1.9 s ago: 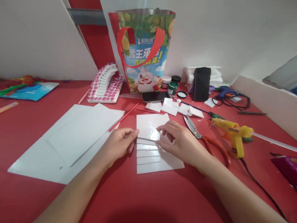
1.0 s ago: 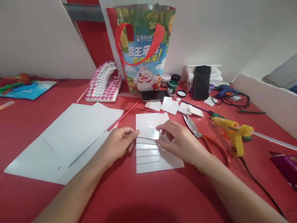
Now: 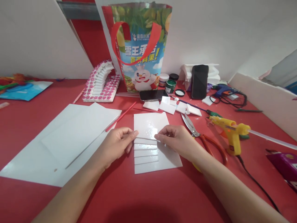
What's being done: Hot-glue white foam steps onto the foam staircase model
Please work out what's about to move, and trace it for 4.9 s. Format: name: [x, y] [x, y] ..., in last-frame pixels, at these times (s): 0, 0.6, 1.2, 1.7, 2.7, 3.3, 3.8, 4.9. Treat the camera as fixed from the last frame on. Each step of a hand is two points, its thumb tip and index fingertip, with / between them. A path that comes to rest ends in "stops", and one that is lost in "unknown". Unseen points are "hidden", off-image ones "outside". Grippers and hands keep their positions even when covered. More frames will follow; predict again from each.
left hand: [139, 130]/[130, 144] [139, 130]/[131, 143] [141, 131]/[132, 143] [140, 130]/[132, 143] [142, 131]/[134, 143] [141, 129]/[133, 142] [147, 133]/[132, 142] [138, 132]/[131, 146]
right hand: [155, 136]/[160, 140] [155, 134]/[160, 140] [154, 132]/[163, 141] [155, 126]/[164, 139] [152, 131]/[163, 140] [152, 134]/[162, 140] stops

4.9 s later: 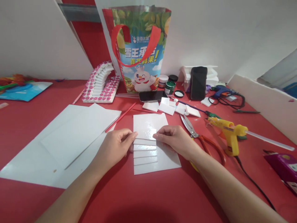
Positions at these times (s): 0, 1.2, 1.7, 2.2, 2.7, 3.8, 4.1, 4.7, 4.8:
white foam staircase model: [155, 146] [154, 143] [152, 149] [146, 161] [153, 165] [151, 159] stops
small white foam step: [146, 134] [161, 143] stops
left hand: [138, 133]/[130, 146] [151, 146]/[132, 133] [140, 148]/[131, 121] [129, 155]/[133, 119] unknown
right hand: [153, 134]/[158, 140] [173, 123]/[172, 129] [179, 121]/[180, 128] [178, 111]/[172, 123] [184, 107]/[172, 123] [165, 138]/[164, 135] [169, 137]/[163, 135] [168, 135]/[162, 132] [168, 135]/[162, 132]

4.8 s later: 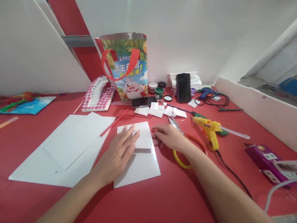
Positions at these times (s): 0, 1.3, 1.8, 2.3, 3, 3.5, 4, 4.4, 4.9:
white foam staircase model: [136, 153] [139, 148] [140, 151] [141, 148] [142, 151] stops
small white foam step: [156, 111] [156, 111] [156, 111] [156, 111] [156, 111] [156, 111] [155, 113] [125, 125] [116, 122]
left hand: [135, 145]/[141, 132] [117, 166]/[117, 142] [118, 169]/[115, 146] unknown
right hand: [156, 134]/[150, 133] [168, 140]/[166, 138] [167, 143]/[162, 136] [159, 132]/[159, 127] [162, 146]/[161, 148] [161, 117]/[160, 113] [159, 117]/[160, 113] [134, 135]/[130, 131] [212, 142]/[218, 147]

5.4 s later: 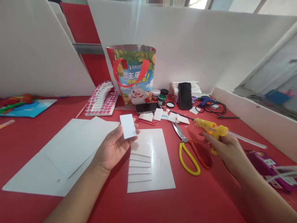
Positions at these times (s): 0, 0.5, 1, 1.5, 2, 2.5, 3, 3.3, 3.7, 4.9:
small white foam step: [128, 126] [130, 126] [137, 135] [137, 134] [137, 135] [137, 134] [137, 135] [137, 134] [136, 134] [133, 129]
yellow hot glue gun: [212, 131] [178, 118] [168, 131] [170, 130] [169, 130] [169, 130] [169, 131] [167, 132] [166, 133] [161, 138]
left hand: [124, 124]/[130, 121] [127, 125]/[132, 124] [136, 132]/[144, 134] [134, 133]/[142, 135] [135, 134]/[143, 135] [135, 134]/[143, 135] [135, 135]/[142, 133] [135, 134]/[141, 132] [135, 134]/[141, 131] [131, 129]/[136, 126]
right hand: [201, 133]/[204, 138] [167, 121]/[164, 130] [160, 136]/[160, 146] [161, 135]/[161, 145] [160, 136]/[162, 146] [160, 137]/[163, 148] [160, 137]/[163, 148] [159, 139]/[163, 150] [158, 141]/[163, 153] [154, 145]/[162, 158]

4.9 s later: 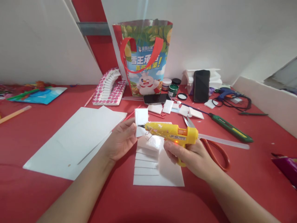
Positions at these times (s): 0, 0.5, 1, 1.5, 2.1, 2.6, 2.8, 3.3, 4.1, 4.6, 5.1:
small white foam step: [142, 122] [138, 119] [136, 117] [134, 116] [145, 127] [145, 127] [145, 128] [145, 127] [142, 125] [140, 123] [138, 121]
yellow hot glue gun: [173, 134] [170, 136] [168, 137] [169, 140] [186, 128] [185, 128] [185, 128] [183, 130] [179, 132] [176, 134] [173, 136]
left hand: [140, 122]/[145, 119] [136, 120]/[143, 117] [134, 118]/[139, 116] [133, 117]/[138, 114] [139, 128]/[146, 121] [141, 129]/[150, 123] [141, 129]/[150, 123] [141, 129]/[149, 121] [140, 125]/[146, 118] [136, 123]/[142, 118] [135, 121]/[140, 116]
right hand: [165, 142]/[173, 156] [163, 145]/[171, 158] [161, 146]/[170, 160] [162, 148]/[168, 162] [175, 136]/[173, 147] [174, 136]/[178, 152] [174, 136]/[179, 152] [172, 137]/[178, 153] [168, 139]/[175, 155] [165, 142]/[175, 158] [164, 144]/[174, 160]

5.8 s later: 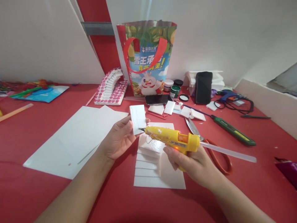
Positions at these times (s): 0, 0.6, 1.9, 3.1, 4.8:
small white foam step: [138, 120] [136, 118] [136, 117] [151, 121] [152, 138]
yellow hot glue gun: [174, 139] [173, 139] [235, 128] [234, 138] [234, 138]
left hand: [135, 120]/[141, 116] [134, 118]/[139, 113] [133, 117]/[139, 112] [145, 129]/[149, 119] [143, 131]/[135, 144]
right hand: [165, 146]/[176, 165] [164, 148]/[175, 165] [219, 127]/[221, 138] [226, 161]/[223, 136] [160, 145]/[162, 137]

